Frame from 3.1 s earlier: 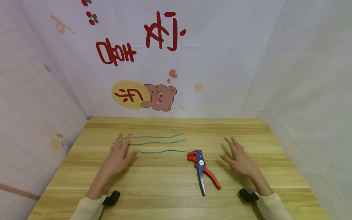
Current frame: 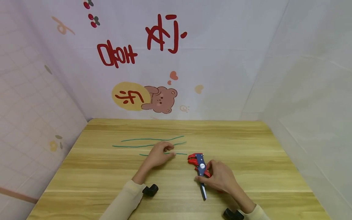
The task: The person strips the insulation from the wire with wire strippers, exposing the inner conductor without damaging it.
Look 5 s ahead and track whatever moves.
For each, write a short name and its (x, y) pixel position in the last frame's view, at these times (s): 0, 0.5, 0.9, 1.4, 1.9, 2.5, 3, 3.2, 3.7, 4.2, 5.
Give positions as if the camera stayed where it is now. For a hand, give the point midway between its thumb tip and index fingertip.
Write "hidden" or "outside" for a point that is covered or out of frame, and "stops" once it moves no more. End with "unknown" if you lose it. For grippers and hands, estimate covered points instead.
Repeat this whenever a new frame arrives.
red and blue wire stripper: (202, 168) (202, 167) (203, 168) (206, 168) (206, 166) (218, 157) (220, 155) (219, 154) (215, 152) (212, 150) (210, 144)
short green wire: (164, 153) (165, 154) (165, 155) (165, 155) (164, 155) (161, 153) (159, 151) (159, 153) (158, 152) (160, 152) (162, 142)
left hand: (175, 152) (175, 156) (175, 157) (175, 157) (174, 157) (171, 155) (170, 152) (170, 151) (171, 149) (173, 148) (174, 138)
right hand: (202, 177) (203, 178) (204, 180) (204, 180) (206, 177) (211, 162) (214, 154) (213, 153) (209, 155) (206, 154) (200, 150)

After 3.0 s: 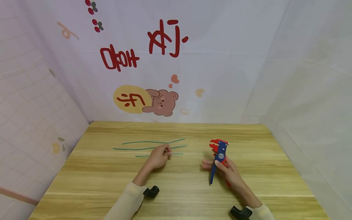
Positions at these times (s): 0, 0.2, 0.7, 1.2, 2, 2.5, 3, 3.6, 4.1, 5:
red and blue wire stripper: (221, 158) (220, 157) (216, 155) (213, 153) (211, 147) (211, 143) (211, 139) (209, 140) (206, 143) (205, 146)
short green wire: (160, 154) (160, 156) (159, 155) (161, 154) (163, 145) (166, 137) (168, 134) (167, 134) (165, 134) (165, 136)
left hand: (171, 155) (171, 154) (172, 152) (174, 151) (175, 140) (179, 133) (181, 131) (181, 133) (179, 133) (179, 136)
right hand: (215, 157) (214, 156) (209, 158) (206, 157) (201, 153) (201, 152) (201, 148) (200, 150) (197, 153) (197, 159)

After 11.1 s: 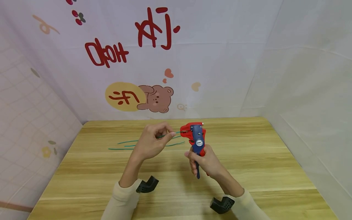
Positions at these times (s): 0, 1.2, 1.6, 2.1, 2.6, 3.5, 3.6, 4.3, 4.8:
red and blue wire stripper: (199, 144) (199, 144) (199, 143) (199, 143) (199, 143) (200, 142) (200, 142) (200, 141) (230, 127)
short green wire: (159, 137) (157, 137) (157, 137) (156, 137) (156, 136) (156, 136) (156, 136) (156, 136) (130, 131)
left hand: (175, 136) (173, 137) (173, 136) (172, 137) (170, 136) (170, 136) (170, 136) (169, 136) (142, 129)
right hand: (188, 159) (188, 157) (188, 157) (188, 157) (188, 157) (190, 156) (190, 156) (190, 155) (217, 138)

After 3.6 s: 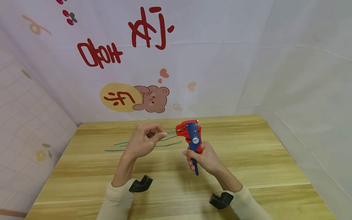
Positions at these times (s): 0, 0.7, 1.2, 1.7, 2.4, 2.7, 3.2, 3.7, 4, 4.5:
red and blue wire stripper: (196, 142) (195, 141) (225, 127) (218, 131) (216, 130) (214, 132) (213, 133) (212, 133) stops
short green wire: (151, 137) (151, 137) (125, 132) (132, 136) (140, 139) (145, 144) (148, 150) (150, 156) (150, 157) (151, 158)
left hand: (165, 137) (164, 137) (138, 130) (146, 133) (155, 140) (157, 146) (160, 152) (162, 157) (163, 160) (164, 163)
right hand: (186, 156) (186, 155) (213, 137) (206, 139) (206, 140) (204, 142) (204, 142) stops

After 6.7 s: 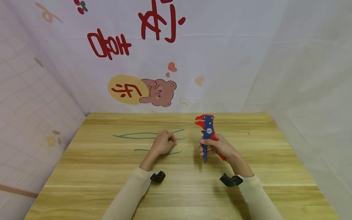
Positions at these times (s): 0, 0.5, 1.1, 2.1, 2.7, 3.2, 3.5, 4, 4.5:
red and blue wire stripper: (209, 133) (209, 134) (208, 136) (206, 136) (205, 137) stops
long green wire: (150, 138) (149, 139) (141, 149) (142, 147) (142, 144) stops
left hand: (176, 144) (175, 143) (168, 143) (174, 136) (175, 133) stops
right hand: (201, 143) (201, 145) (200, 147) (199, 148) (198, 150) (198, 151) stops

